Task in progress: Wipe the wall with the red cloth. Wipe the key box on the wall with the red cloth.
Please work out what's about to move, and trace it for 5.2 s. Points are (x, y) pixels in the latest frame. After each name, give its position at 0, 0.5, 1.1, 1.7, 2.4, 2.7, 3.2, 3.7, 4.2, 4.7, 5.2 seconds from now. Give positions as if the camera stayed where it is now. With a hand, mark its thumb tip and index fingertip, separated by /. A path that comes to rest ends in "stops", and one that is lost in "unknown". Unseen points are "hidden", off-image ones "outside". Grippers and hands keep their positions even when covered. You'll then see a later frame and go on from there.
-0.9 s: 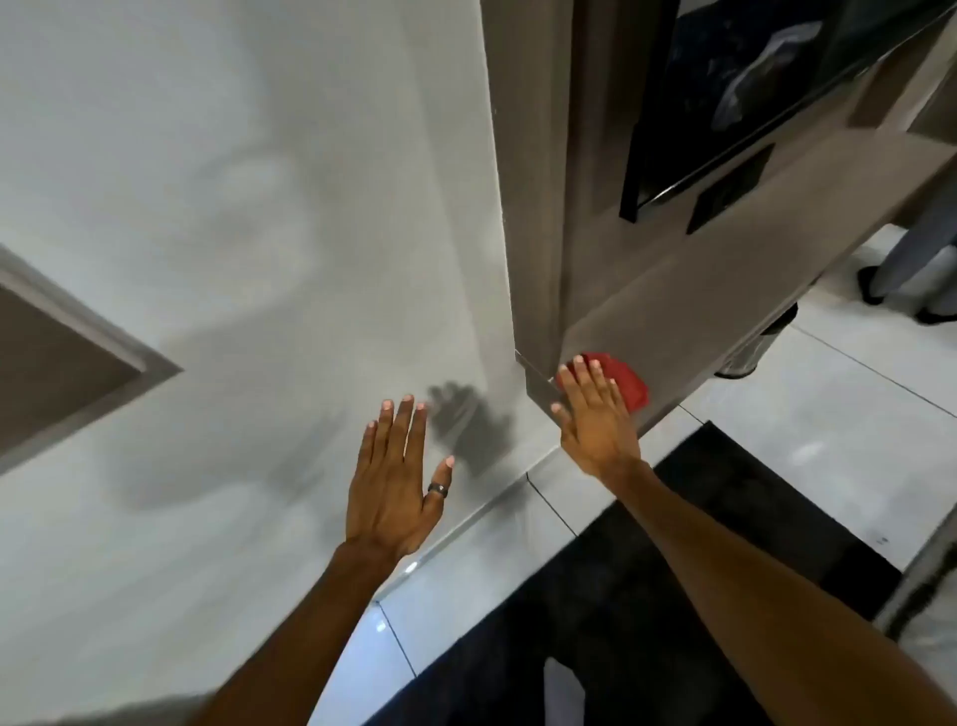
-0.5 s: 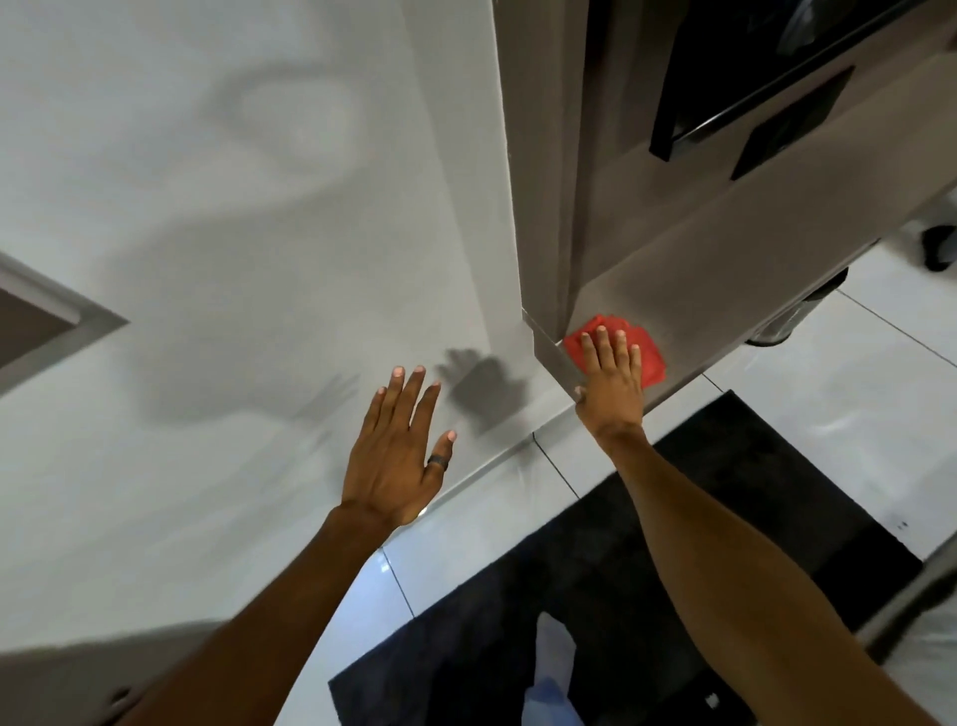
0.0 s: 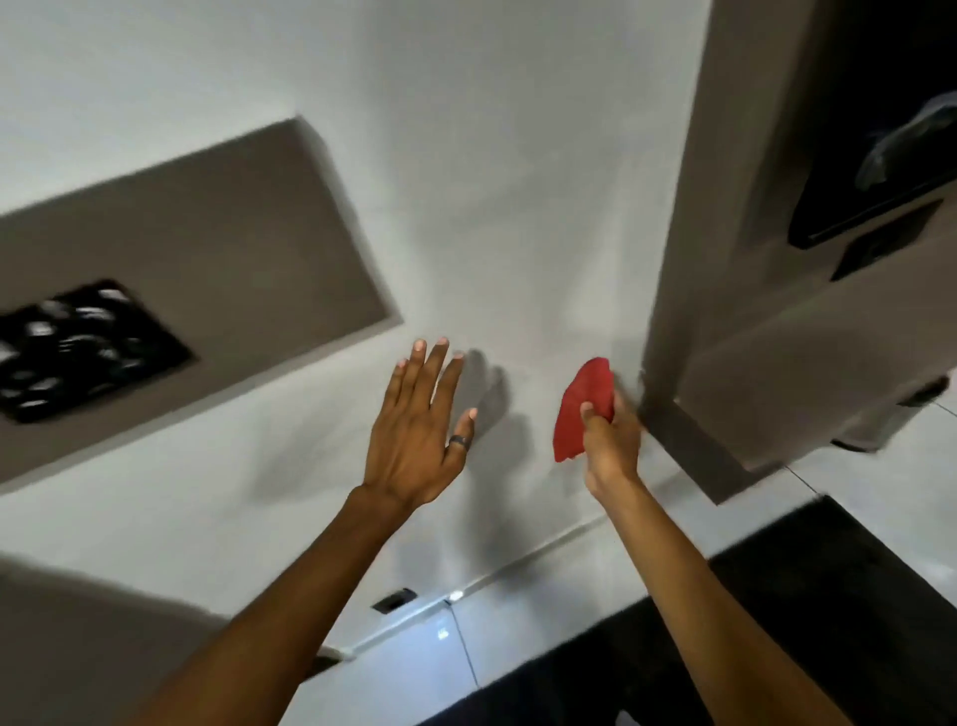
red cloth: (582, 407) (11, 320) (8, 312) (78, 330) (29, 315) (9, 312) outside outside (8, 323) (161, 342) outside
left hand: (471, 407)/(454, 352) outside outside outside outside outside outside outside outside outside outside
right hand: (583, 408)/(596, 379) (109, 368)/(42, 298) (53, 345)/(13, 286) (125, 365)/(74, 318) (60, 356)/(52, 312) (41, 340)/(36, 299) (26, 337)/(14, 273) (19, 344)/(14, 284) (46, 343)/(45, 282) (199, 353)/(168, 314) (10, 418)/outside

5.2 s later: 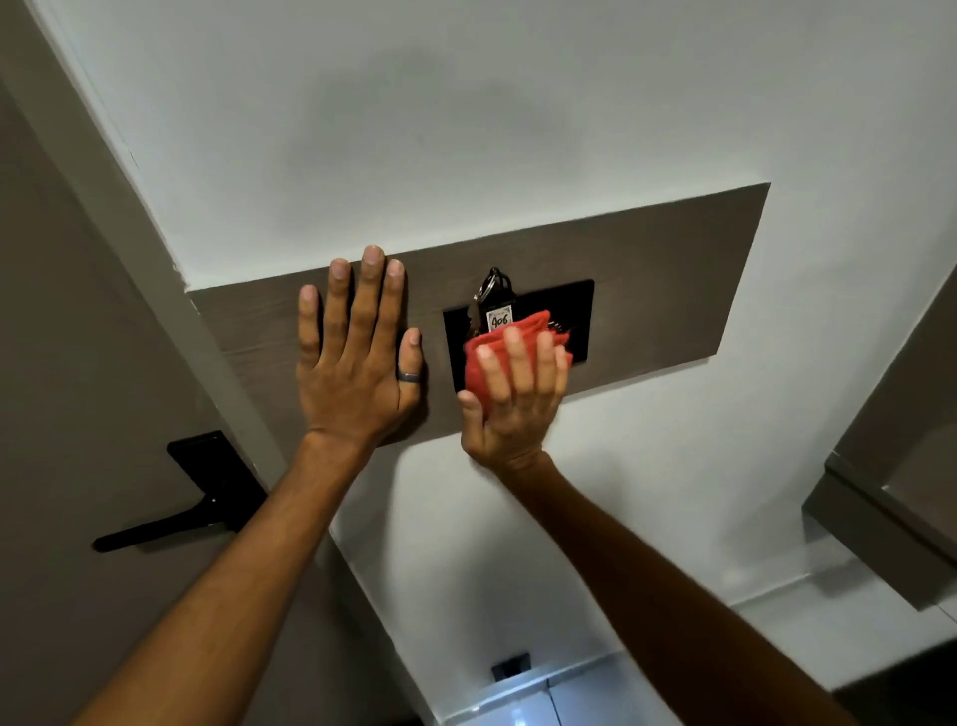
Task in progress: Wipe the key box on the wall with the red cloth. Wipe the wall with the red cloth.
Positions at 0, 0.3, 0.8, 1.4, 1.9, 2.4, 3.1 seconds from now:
red cloth: (513, 355) (509, 351) (524, 348) (561, 303) (574, 309) (569, 308) (786, 513)
left hand: (401, 324)/(375, 261) (404, 328)/(377, 267) (408, 325)/(381, 262) (419, 318)/(381, 260) (418, 316)/(378, 259) (415, 317)/(382, 258) (745, 504)/(716, 455)
right hand: (476, 382)/(496, 337) (466, 380)/(474, 335) (486, 385)/(486, 342) (531, 332)/(529, 286) (548, 324)/(557, 289) (540, 337)/(542, 297) (827, 487)/(769, 485)

